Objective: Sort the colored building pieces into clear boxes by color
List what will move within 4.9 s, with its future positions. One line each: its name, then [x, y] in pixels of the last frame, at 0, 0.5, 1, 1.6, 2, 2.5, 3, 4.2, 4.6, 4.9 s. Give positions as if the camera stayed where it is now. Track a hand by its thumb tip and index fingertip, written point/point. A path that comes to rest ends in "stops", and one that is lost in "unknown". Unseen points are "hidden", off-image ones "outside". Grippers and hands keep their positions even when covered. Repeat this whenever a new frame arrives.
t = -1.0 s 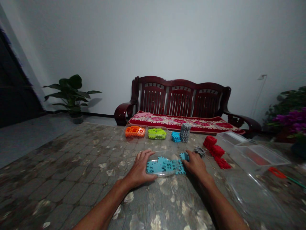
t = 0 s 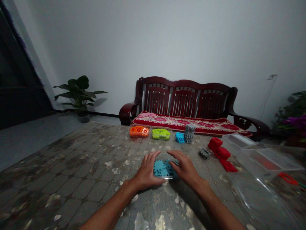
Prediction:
clear plastic box for blue pieces: [165, 167] [165, 167] [165, 167] [165, 167] [165, 167] [165, 167] [165, 167] [158, 161] stops
teal building piece: [183, 164] [183, 164] [184, 163] [187, 161] [180, 154] [170, 162] hidden hidden hidden hidden
left hand: [161, 179]/[161, 152] [156, 175]/[158, 150] [154, 173]/[157, 151] [155, 174]/[157, 151] [155, 174]/[157, 151] [155, 174]/[157, 151] [154, 174]/[157, 152] [150, 170]/[152, 148] stops
right hand: [171, 162]/[166, 152] [189, 174]/[183, 157] [186, 167]/[182, 162] [192, 165]/[188, 163] [185, 160]/[179, 149] [184, 159]/[176, 151] [190, 182]/[183, 165] [185, 153]/[185, 144] [182, 146]/[186, 135] [181, 144]/[185, 134]

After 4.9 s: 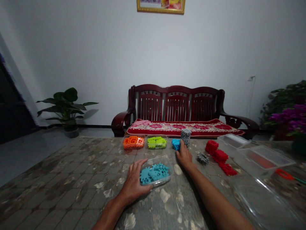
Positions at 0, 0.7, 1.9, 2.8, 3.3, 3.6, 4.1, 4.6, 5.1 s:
clear plastic box for blue pieces: [155, 173] [156, 173] [156, 173] [158, 175] [174, 185] [173, 186] [175, 184] [177, 185] [172, 185]
stack of bright blue building pieces: [176, 144] [175, 143] [175, 143] [180, 158] [196, 177] stops
left hand: [147, 184]/[148, 161] [146, 184]/[148, 161] [146, 184]/[148, 161] [149, 186]/[151, 162] [162, 198]/[163, 169] [163, 198]/[163, 168] [164, 198]/[162, 167] [166, 203]/[166, 171] [168, 212]/[166, 172]
right hand: [178, 151]/[181, 140] [177, 149]/[181, 138] [177, 149]/[180, 141] [184, 166]/[182, 153] [197, 183]/[194, 163] [198, 183]/[194, 163] [204, 173]/[197, 164] [199, 172]/[192, 170] [175, 191]/[173, 183]

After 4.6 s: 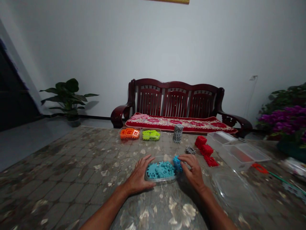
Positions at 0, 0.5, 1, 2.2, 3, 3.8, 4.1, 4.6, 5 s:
clear plastic box for blue pieces: [161, 170] [156, 169] [160, 169] [154, 168] stops
bright blue building piece: hidden hidden hidden [166, 161] [156, 171] [153, 173] hidden hidden hidden
left hand: [152, 184]/[155, 159] [153, 191]/[155, 160] [151, 186]/[155, 162] [154, 184]/[153, 157] stops
right hand: [182, 162]/[177, 160] [160, 175]/[160, 169] [184, 155]/[179, 151] [169, 156]/[170, 154] [163, 174]/[155, 163] [162, 171]/[151, 166] [167, 170]/[159, 169] [171, 163]/[167, 161] [159, 176]/[152, 177]

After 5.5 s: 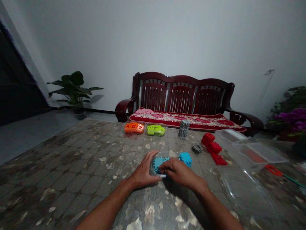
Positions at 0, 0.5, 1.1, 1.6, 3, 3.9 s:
bright blue building piece: hidden [184, 156] [186, 156] [166, 161] [155, 165] hidden
right hand: [166, 172]/[158, 174] [189, 158]/[183, 147] [191, 162]/[185, 149] [169, 169]/[165, 153] [177, 168]/[170, 152] [191, 165]/[182, 153]

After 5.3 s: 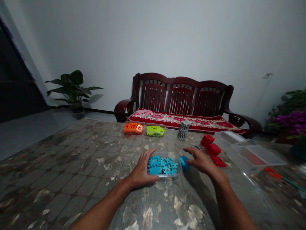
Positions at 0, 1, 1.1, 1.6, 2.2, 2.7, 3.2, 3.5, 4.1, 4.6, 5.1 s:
bright blue building piece: [185, 160] [176, 158] [170, 160] [169, 160] [169, 160] hidden hidden hidden hidden hidden hidden
bright blue open-frame piece: hidden hidden hidden hidden [185, 159] [173, 156] [169, 162] hidden hidden hidden hidden
bright blue open-frame piece: hidden hidden hidden hidden hidden hidden hidden [185, 161] [186, 155] [168, 163] hidden
right hand: [188, 162]/[183, 149] [180, 165]/[172, 150] [177, 166]/[168, 152] [186, 167]/[182, 154] [188, 165]/[184, 156] [177, 163]/[173, 150] [180, 157]/[175, 149] [190, 165]/[185, 154] [189, 161]/[185, 150] [187, 159]/[181, 149] [189, 168]/[184, 156]

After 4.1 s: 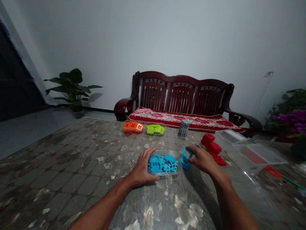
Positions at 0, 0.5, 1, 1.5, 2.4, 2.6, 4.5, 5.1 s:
stack of bright blue building pieces: [185, 164] [185, 164] [185, 164] [185, 164] [185, 161] [185, 161] outside [195, 184]
bright blue open-frame piece: [186, 153] [169, 162] hidden hidden hidden hidden hidden hidden
bright blue open-frame piece: hidden hidden [185, 159] [187, 151] [163, 156] [163, 156] hidden hidden
right hand: [190, 160]/[185, 149] [187, 158]/[181, 148] [189, 167]/[184, 154] [191, 157]/[186, 147] [188, 165]/[184, 152] [188, 167]/[183, 155] outside/[211, 211] [199, 195]/[191, 174]

